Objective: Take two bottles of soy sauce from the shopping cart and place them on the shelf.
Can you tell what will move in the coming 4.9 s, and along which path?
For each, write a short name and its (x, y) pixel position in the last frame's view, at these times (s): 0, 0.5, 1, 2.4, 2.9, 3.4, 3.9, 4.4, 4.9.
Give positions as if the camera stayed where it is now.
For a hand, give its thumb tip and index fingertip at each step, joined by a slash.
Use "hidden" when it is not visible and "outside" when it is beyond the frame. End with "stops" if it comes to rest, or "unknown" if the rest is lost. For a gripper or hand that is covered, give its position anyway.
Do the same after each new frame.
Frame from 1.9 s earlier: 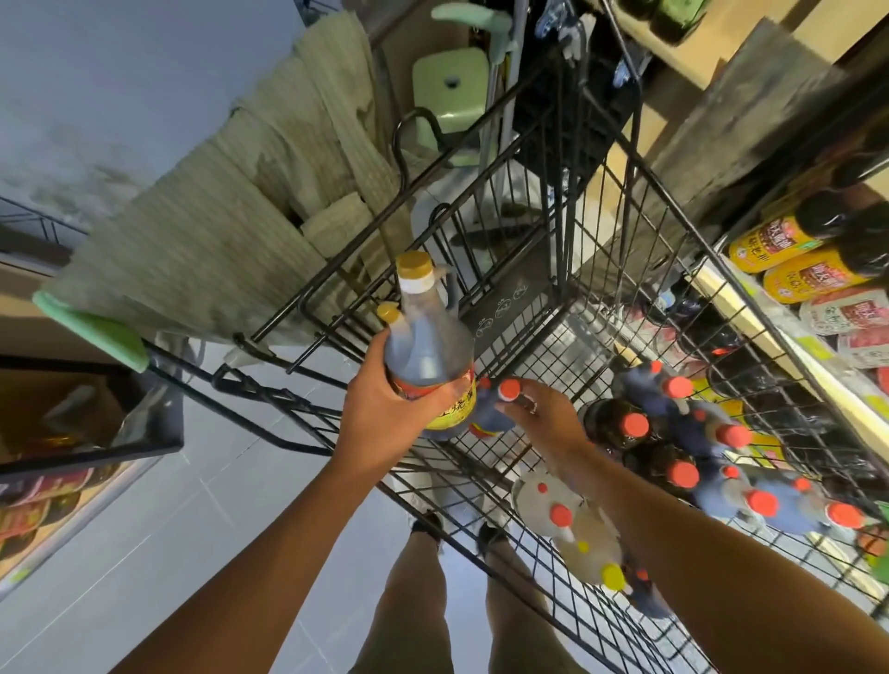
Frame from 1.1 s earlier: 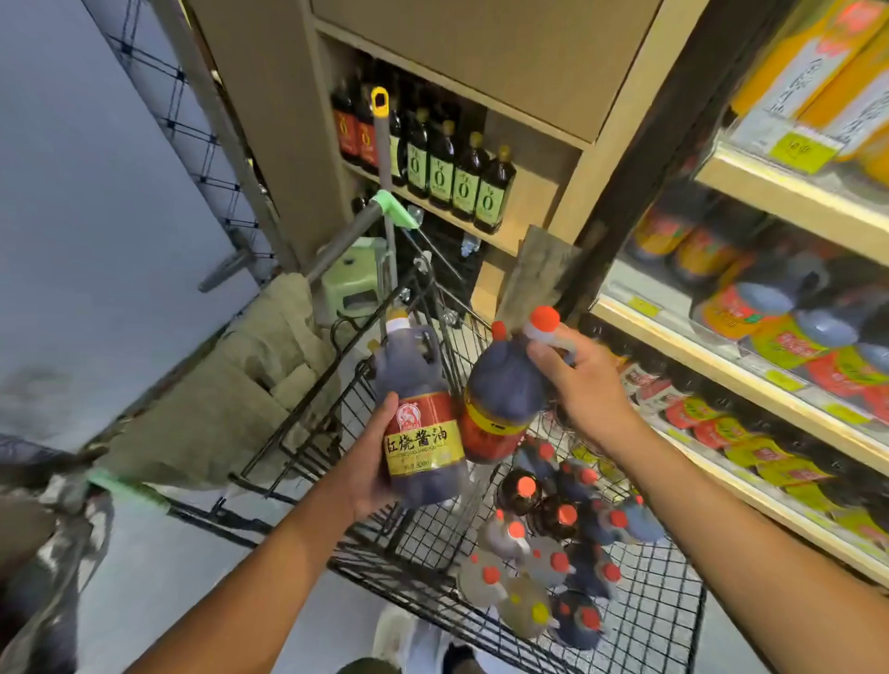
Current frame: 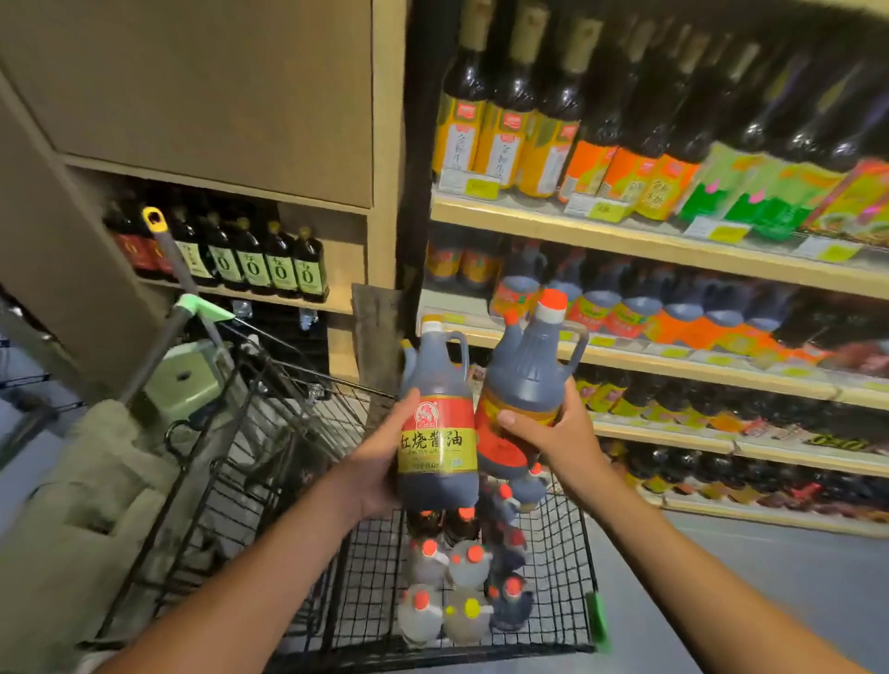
yellow-capped soy sauce jug: (438, 424) (712, 514) outside outside outside outside outside outside outside
red-capped soy sauce jug with red and yellow label: (524, 389) outside outside outside outside outside outside outside outside
left hand: (428, 393)/(459, 417) (729, 502)/(711, 503) outside outside outside outside outside outside outside
right hand: (502, 415)/(527, 366) outside outside outside outside outside outside outside outside

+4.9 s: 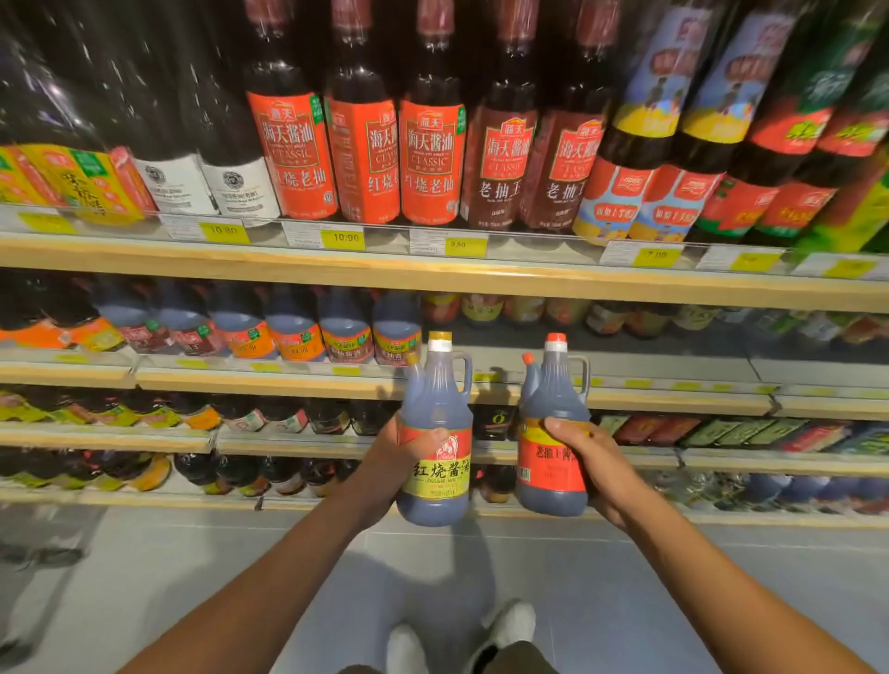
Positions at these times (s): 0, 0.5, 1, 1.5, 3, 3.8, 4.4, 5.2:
yellow-capped soy sauce jug: (435, 438) (425, 423) (419, 425) (410, 421) (501, 395) (518, 336) (509, 335) (497, 336)
red-capped soy sauce jug with red and yellow label: (553, 432) (513, 362) (507, 333) (493, 335) (451, 333) stops
left hand: (451, 430)/(451, 412) (440, 413)/(434, 397) (432, 420)/(419, 407) (421, 417)/(410, 404) (508, 387)/(509, 386) (441, 367)/(422, 347) (444, 308)/(433, 327) (436, 323)/(434, 326)
right hand: (542, 427)/(535, 425) (502, 342)/(507, 341) (494, 335)/(514, 338) (486, 349)/(500, 343) (501, 410)/(491, 402) (510, 325)/(524, 334) (498, 355)/(506, 350) (497, 333)/(506, 342)

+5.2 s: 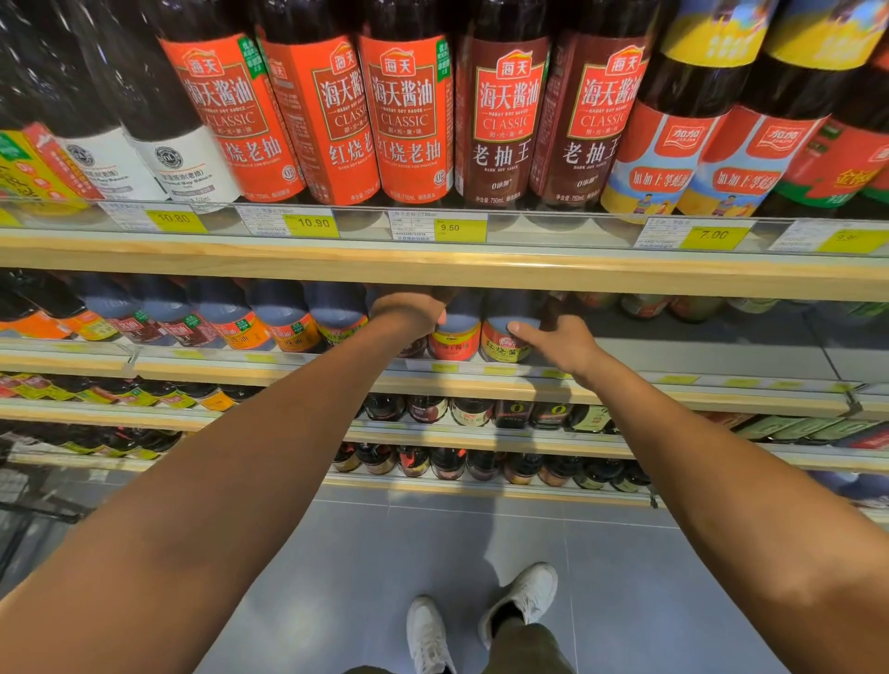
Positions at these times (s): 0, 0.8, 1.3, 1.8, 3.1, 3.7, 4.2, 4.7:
left hand: (438, 314)/(434, 319) (457, 365)/(438, 301) (416, 526)/(364, 435) outside outside outside outside outside
right hand: (510, 325)/(521, 332) (526, 358)/(571, 307) (486, 532)/(508, 400) outside/(98, 543) outside outside outside outside

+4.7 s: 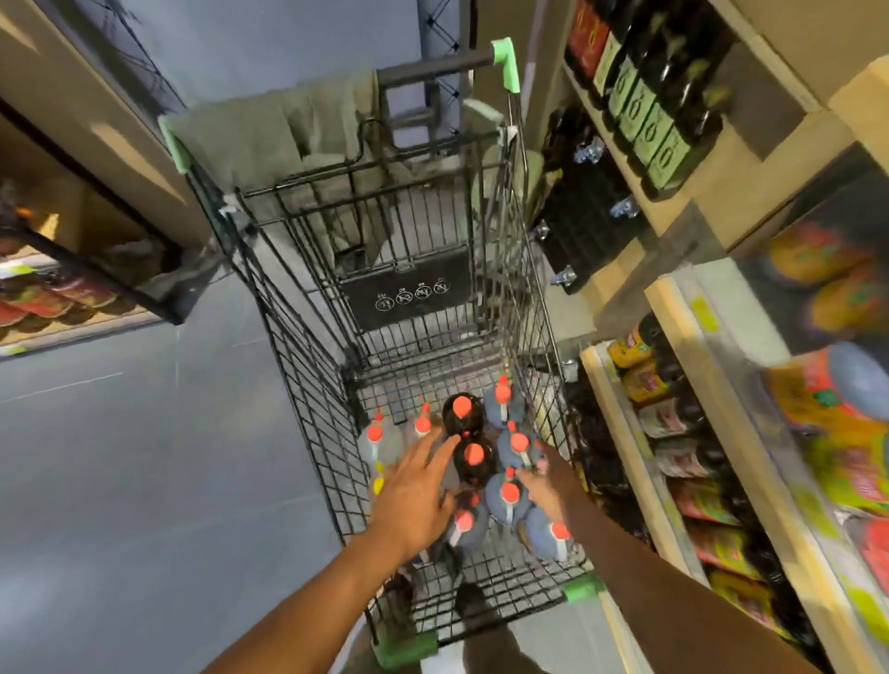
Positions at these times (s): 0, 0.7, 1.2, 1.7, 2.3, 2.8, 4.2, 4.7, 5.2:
red-capped dark soy sauce jug with olive and red label: (518, 449) (519, 448) (517, 440) (481, 447) (432, 463) (393, 491) (389, 410) (372, 411) (365, 421)
red-capped soybean soy sauce jug with olive and red label: (504, 403) (504, 403) (504, 403) (504, 403) (504, 403) (502, 400) (476, 370) (442, 357) (433, 344)
left hand: (451, 488)/(452, 430) (443, 497)/(450, 437) (445, 414)/(473, 428) (430, 389)/(481, 406) (380, 419)/(427, 430) (352, 448)/(401, 458) (335, 386)/(410, 397) (312, 387)/(392, 393) (298, 393)/(384, 408)
right hand: (514, 468)/(527, 445) (518, 446)/(521, 442) (533, 370)/(538, 401) (480, 326)/(487, 376) (522, 397)/(518, 407) (495, 418)/(495, 417) (476, 320)/(455, 299) (423, 398)/(415, 310) (408, 385)/(412, 325)

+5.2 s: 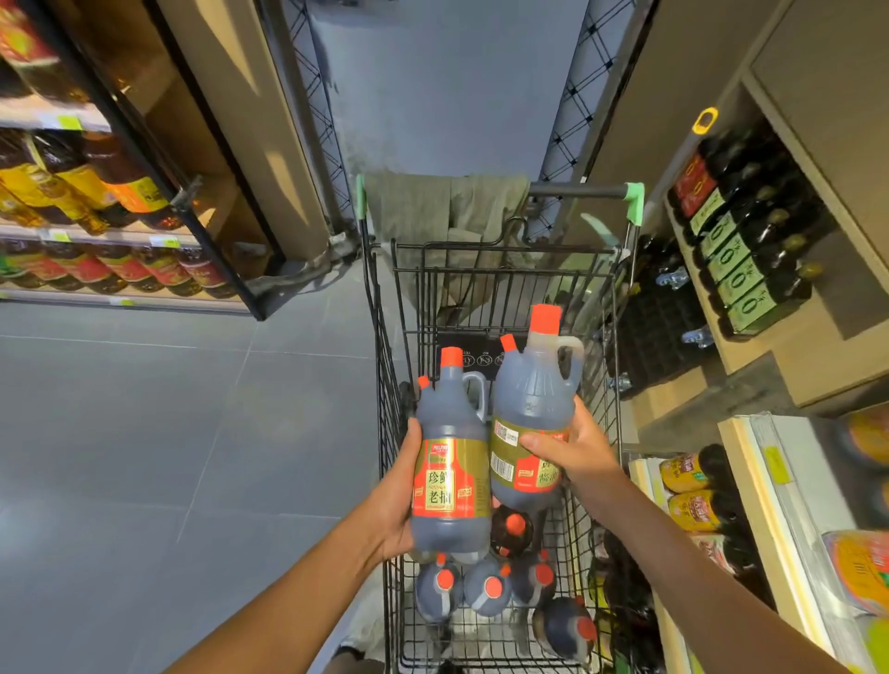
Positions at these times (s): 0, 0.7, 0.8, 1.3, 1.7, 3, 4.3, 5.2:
red-capped dark soy sauce jug with olive and red label: (451, 461) (459, 444) (476, 464) outside outside hidden hidden hidden
red-capped soybean soy sauce jug with olive and red label: (532, 414) (404, 583) outside hidden hidden hidden hidden hidden
left hand: (422, 421)/(477, 456) (452, 414)/(484, 454) (465, 429)/(500, 472) outside outside unknown
right hand: (519, 444)/(527, 394) (549, 495)/(569, 476) (577, 530)/(599, 518) outside unknown

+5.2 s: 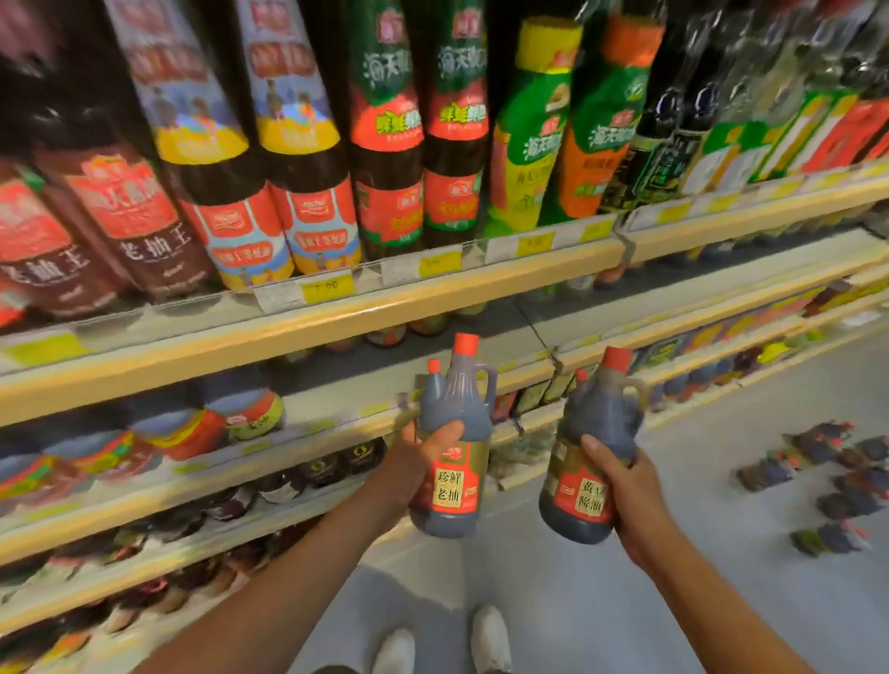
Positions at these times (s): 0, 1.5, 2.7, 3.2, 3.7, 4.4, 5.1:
red-capped dark soy sauce jug with olive and red label: (453, 445) (324, 510) (297, 510) (262, 532) (309, 489) (397, 429) (390, 364)
red-capped soybean soy sauce jug with olive and red label: (592, 453) (386, 361) (355, 369) (299, 383) stops
left hand: (465, 431)/(463, 423) (323, 493)/(317, 483) (295, 493)/(287, 481) (255, 515)/(253, 503) (305, 468)/(308, 460) (399, 402)/(398, 401) (345, 413)/(327, 399)
right hand: (583, 447)/(585, 429) (371, 341)/(378, 346) (347, 370)/(367, 355) (286, 385)/(320, 382) (348, 416)/(345, 408) (390, 441)/(382, 419) (376, 356)/(384, 363)

